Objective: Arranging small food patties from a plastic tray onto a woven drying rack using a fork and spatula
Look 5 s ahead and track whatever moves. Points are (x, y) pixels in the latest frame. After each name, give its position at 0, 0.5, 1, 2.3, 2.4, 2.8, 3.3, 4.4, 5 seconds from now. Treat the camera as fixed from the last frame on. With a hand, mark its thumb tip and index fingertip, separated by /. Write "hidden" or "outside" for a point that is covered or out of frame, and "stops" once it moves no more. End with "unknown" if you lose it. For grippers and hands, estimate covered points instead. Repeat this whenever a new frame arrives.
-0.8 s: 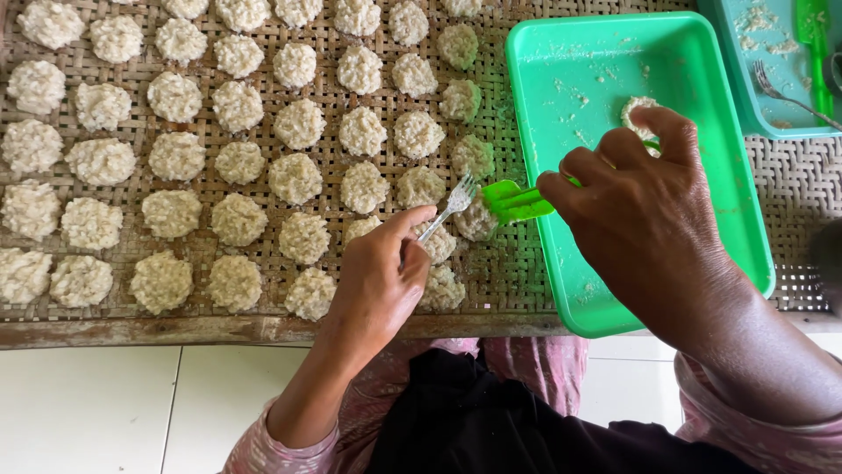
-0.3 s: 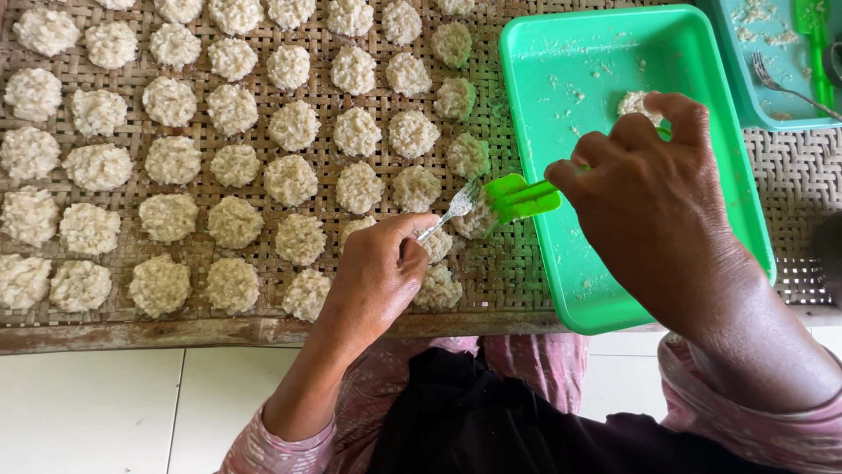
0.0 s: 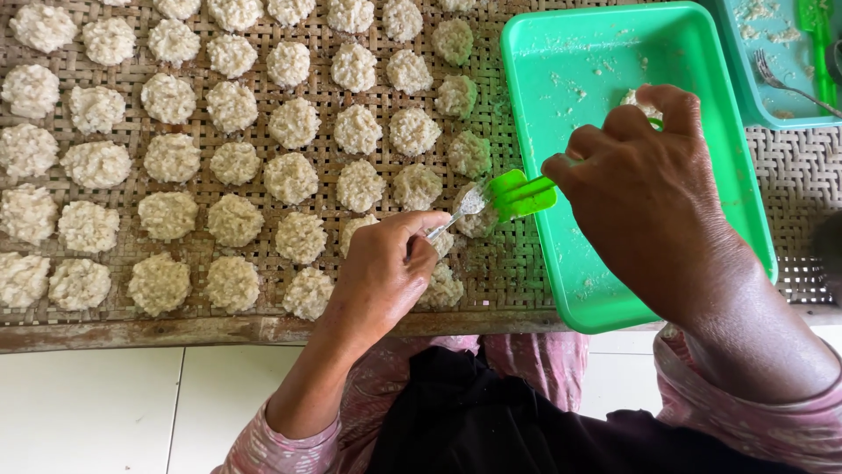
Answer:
metal fork: (457, 215) (469, 223) (437, 245) (434, 262) (433, 261) (427, 258) (427, 260) (435, 265) (506, 250)
green plastic spatula: (529, 194) (534, 188) (534, 171) (521, 196) (521, 205) (521, 204) (548, 205) (539, 203) (785, 167)
left hand: (426, 255)/(442, 218) (435, 266)/(455, 230) (400, 287)/(416, 250) (404, 306)/(416, 267) (403, 305)/(418, 268) (393, 305)/(406, 266) (392, 305)/(407, 266) (402, 311)/(414, 275) (464, 312)/(481, 262)
right hand: (585, 174)/(572, 174) (594, 173)/(574, 165) (610, 176)/(593, 157) (600, 185)/(571, 183) (601, 206)/(564, 193) (604, 202)/(567, 191) (634, 217)/(600, 192) (618, 221)/(590, 198) outside

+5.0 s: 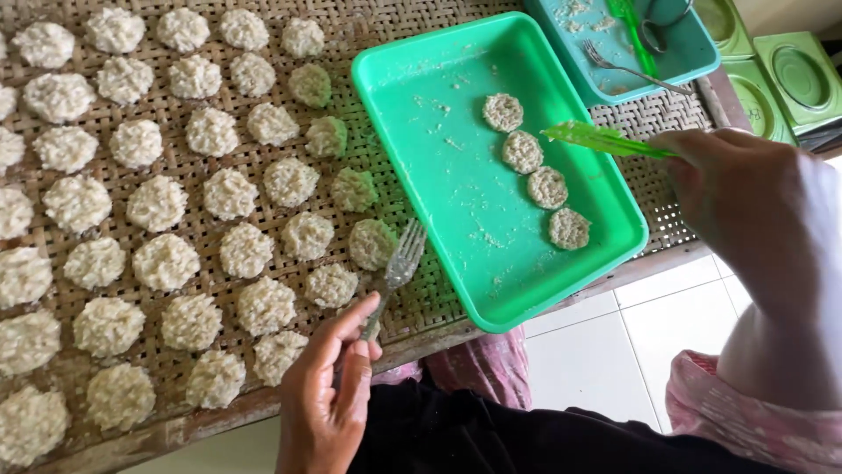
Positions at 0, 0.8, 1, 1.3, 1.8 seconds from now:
metal fork: (392, 280) (398, 267) (389, 259) (369, 253) (353, 255)
green plastic spatula: (605, 141) (557, 116) (554, 119) (546, 123) (522, 95)
round rice patty: (503, 112) (503, 112) (503, 112) (504, 111) (481, 85)
left hand: (366, 354)/(370, 300) (372, 336)/(381, 290) (365, 331)/(369, 286) (350, 329)/(350, 280) (333, 331)/(334, 286)
right hand: (682, 161)/(664, 139) (613, 108)/(601, 101) (608, 110)/(598, 105) (592, 115)/(582, 112) (568, 106)/(551, 94)

